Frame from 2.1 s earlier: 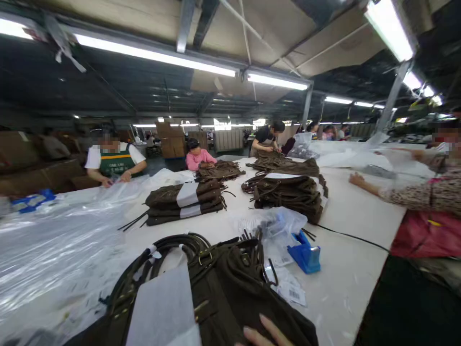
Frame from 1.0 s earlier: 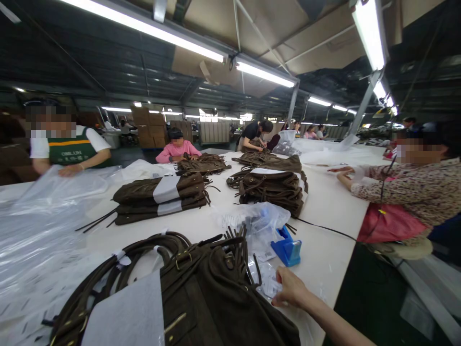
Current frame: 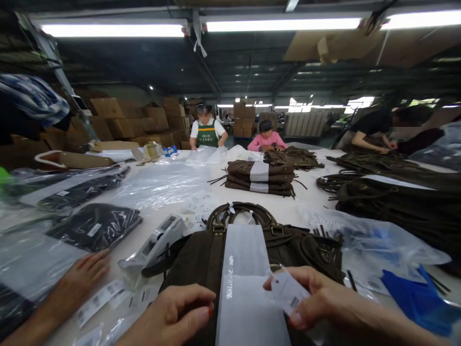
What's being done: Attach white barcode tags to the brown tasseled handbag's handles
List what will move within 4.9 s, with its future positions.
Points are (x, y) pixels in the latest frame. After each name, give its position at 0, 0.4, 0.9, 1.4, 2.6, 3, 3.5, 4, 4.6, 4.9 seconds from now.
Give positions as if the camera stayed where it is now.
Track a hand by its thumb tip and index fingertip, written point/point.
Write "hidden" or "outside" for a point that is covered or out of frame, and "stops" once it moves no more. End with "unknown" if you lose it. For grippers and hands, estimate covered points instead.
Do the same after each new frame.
white barcode hang tag: (290, 293) (263, 311) (257, 315) (260, 315) (243, 301) (249, 260) (245, 251) (248, 248) (233, 248) (230, 250)
left hand: (219, 310)/(225, 298) (239, 300)/(251, 270) (235, 297)/(240, 289) (236, 292)/(236, 290) (216, 234)/(213, 240) (216, 220)/(213, 225) (209, 227)/(212, 227) (212, 229)/(219, 222) (212, 229)/(218, 220) (207, 231)/(218, 221)
right hand: (304, 329)/(271, 291) outside/(244, 323) outside/(251, 340) outside/(250, 332) (209, 263)/(207, 251) (223, 229)/(225, 237) (230, 227)/(232, 232) (236, 226)/(234, 229) (226, 222)/(225, 225) (222, 226)/(220, 230)

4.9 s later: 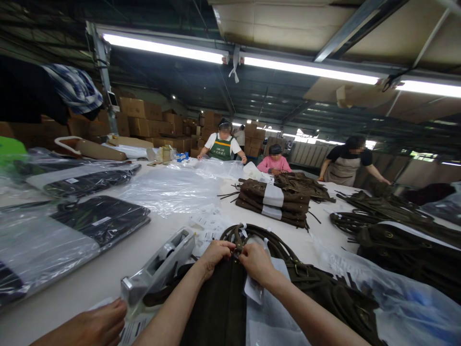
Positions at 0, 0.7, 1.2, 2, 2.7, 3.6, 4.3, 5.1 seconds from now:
white barcode hang tag: (254, 288) (251, 289) (243, 290) (239, 279) (234, 277) (232, 271) (231, 263) (216, 269)
left hand: (228, 258)/(241, 248) (230, 255)/(233, 253) (226, 247)/(226, 244) (227, 253)/(227, 246) (223, 263)/(220, 255) (228, 288)/(227, 274) (245, 324)/(252, 277) (213, 268)/(215, 261)
right hand: (245, 255)/(241, 259) (242, 252)/(241, 263) (234, 252)/(229, 250) (236, 265)/(236, 252) (235, 273)/(236, 269) (233, 271)/(240, 264) (233, 262)/(239, 260) (245, 264)/(247, 252)

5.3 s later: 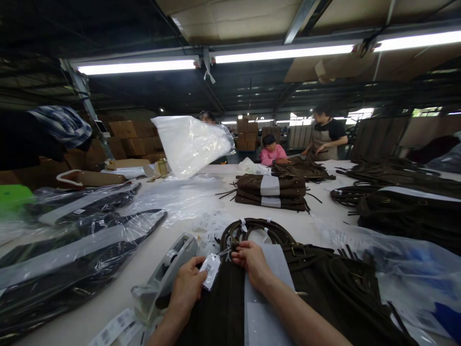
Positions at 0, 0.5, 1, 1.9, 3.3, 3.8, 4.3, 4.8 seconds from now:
white barcode hang tag: (210, 271) (203, 279) (225, 304) (246, 236) (245, 247) stops
brown tasseled handbag: (268, 296) (268, 296) (268, 296) (261, 281) (266, 277) (267, 268) stops
left hand: (207, 269)/(209, 260) (198, 281)/(205, 269) (213, 313)/(222, 302) (208, 294)/(207, 269) unknown
right hand: (240, 255)/(240, 244) (239, 252)/(241, 243) (238, 254)/(238, 244) (243, 231)/(245, 240) (212, 281)/(211, 287) (213, 281)/(214, 281) stops

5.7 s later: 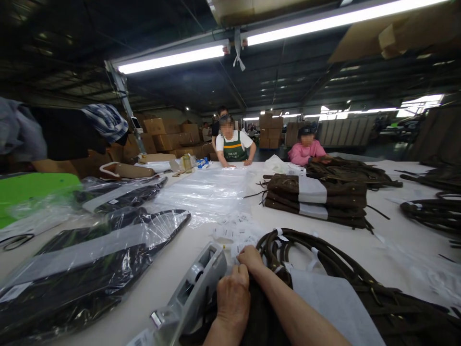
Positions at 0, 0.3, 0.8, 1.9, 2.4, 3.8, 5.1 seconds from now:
brown tasseled handbag: (317, 309) (315, 310) (322, 309) (322, 309) (322, 309) outside outside
left hand: (235, 278)/(245, 276) (231, 278)/(238, 278) (229, 250)/(232, 249) (231, 239)/(234, 240) (227, 230)/(229, 232) (276, 267)/(277, 272) (272, 280)/(276, 277)
right hand: (239, 256)/(240, 258) (237, 257)/(239, 259) (243, 246)/(246, 250) (253, 245)/(250, 246) (259, 234)/(255, 237) (360, 314)/(352, 324) (305, 293)/(299, 296)

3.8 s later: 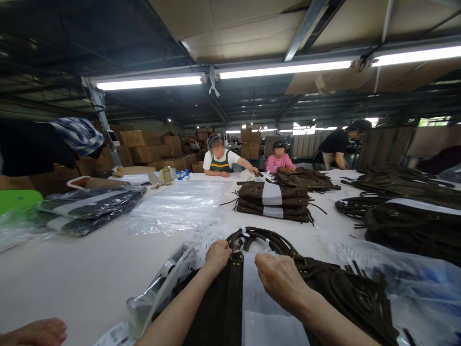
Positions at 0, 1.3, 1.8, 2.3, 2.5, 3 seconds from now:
brown tasseled handbag: (270, 303) (264, 298) (263, 309) (263, 315) (263, 313) (262, 307)
left hand: (230, 252)/(231, 256) (227, 262)/(231, 261) (218, 262)/(222, 267) (227, 271)/(230, 275) (225, 273)/(231, 274) (229, 275)/(230, 277)
right hand: (263, 262)/(260, 270) (241, 262)/(240, 266) (245, 263)/(241, 265) (237, 284)/(234, 270) (228, 303)/(231, 269) (242, 286)/(239, 277)

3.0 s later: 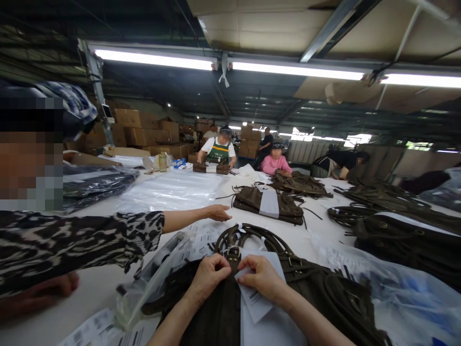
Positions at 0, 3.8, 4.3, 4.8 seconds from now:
white barcode hang tag: (256, 300) hidden hidden (232, 285)

